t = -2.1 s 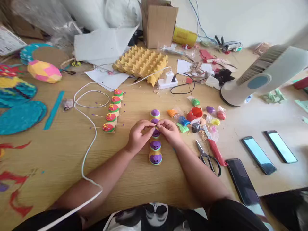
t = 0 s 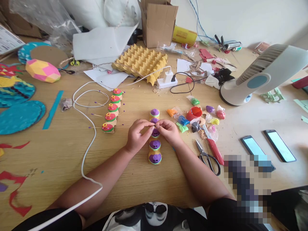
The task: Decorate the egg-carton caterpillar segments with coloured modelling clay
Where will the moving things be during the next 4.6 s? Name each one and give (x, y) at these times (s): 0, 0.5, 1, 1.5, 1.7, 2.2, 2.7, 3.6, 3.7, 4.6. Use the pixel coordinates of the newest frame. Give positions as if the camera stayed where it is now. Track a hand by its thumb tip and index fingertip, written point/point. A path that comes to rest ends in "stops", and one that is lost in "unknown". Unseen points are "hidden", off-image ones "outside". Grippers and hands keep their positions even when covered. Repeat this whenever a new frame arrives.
thin wooden toothpick: (156, 124) (157, 123) (158, 121) (159, 120) (158, 120) (161, 119) (159, 119) stops
right hand: (155, 126)/(156, 126) (155, 125)/(155, 125) (158, 123)/(157, 123) (160, 120)/(160, 122) (158, 122)/(159, 122) (161, 121)/(162, 118) (156, 124)/(159, 118) stops

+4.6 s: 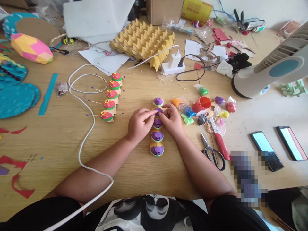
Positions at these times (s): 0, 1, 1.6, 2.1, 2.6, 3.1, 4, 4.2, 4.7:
right hand: (159, 113)/(162, 108) (160, 109)/(163, 108) (166, 106)/(167, 107) (166, 106)/(168, 108) (164, 107)/(165, 111) (159, 113)/(158, 117) (158, 116)/(158, 117) (161, 112)/(161, 116) (162, 111)/(161, 116)

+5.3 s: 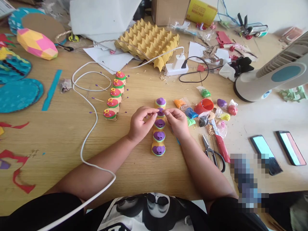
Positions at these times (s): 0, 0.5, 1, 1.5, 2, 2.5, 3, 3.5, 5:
right hand: (166, 110)/(162, 114) (161, 114)/(159, 119) (160, 116)/(161, 118) (166, 111)/(165, 116) (165, 112)/(164, 114) (162, 113)/(159, 117) (160, 116)/(159, 115) (161, 116)/(161, 117) (162, 116)/(162, 117)

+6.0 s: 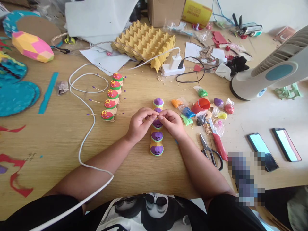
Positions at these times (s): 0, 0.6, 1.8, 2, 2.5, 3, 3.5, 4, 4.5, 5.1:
tiny piece of black clay: (158, 115) (159, 116) (159, 118) (159, 118) (154, 114) (152, 111) (149, 111) (158, 115) (157, 113) (159, 116)
left hand: (157, 116)/(158, 115) (157, 117)/(158, 113) (159, 119)/(154, 109) (159, 119)/(152, 108) (155, 114)/(153, 109) (150, 112)/(153, 117) (149, 111)/(150, 111) (157, 117)/(158, 116) (154, 115)/(157, 112) (158, 117)/(158, 116)
right hand: (158, 117)/(158, 118) (160, 118)/(160, 117) (161, 118)/(161, 121) (161, 118)/(161, 121) (164, 115)/(162, 118) (166, 113)/(163, 116) (165, 111)/(164, 113) (158, 118)/(157, 117) stops

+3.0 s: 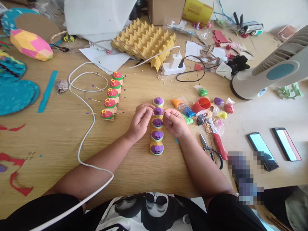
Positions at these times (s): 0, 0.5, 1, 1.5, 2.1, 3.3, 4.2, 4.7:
tiny piece of black clay: (152, 110) (149, 110) (158, 115) stops
left hand: (150, 111)/(153, 116) (149, 110)/(150, 110) (157, 116)/(158, 115) (154, 114)/(157, 111) (159, 117)/(159, 116) (156, 115)/(156, 117) (156, 116)/(158, 113) (159, 117)/(158, 114)
right hand: (166, 112)/(163, 115) (166, 110)/(164, 112) (159, 117)/(157, 117) (160, 116)/(160, 116) (160, 115)/(159, 116) (166, 110)/(159, 116) (161, 113)/(158, 117) (160, 115)/(159, 117)

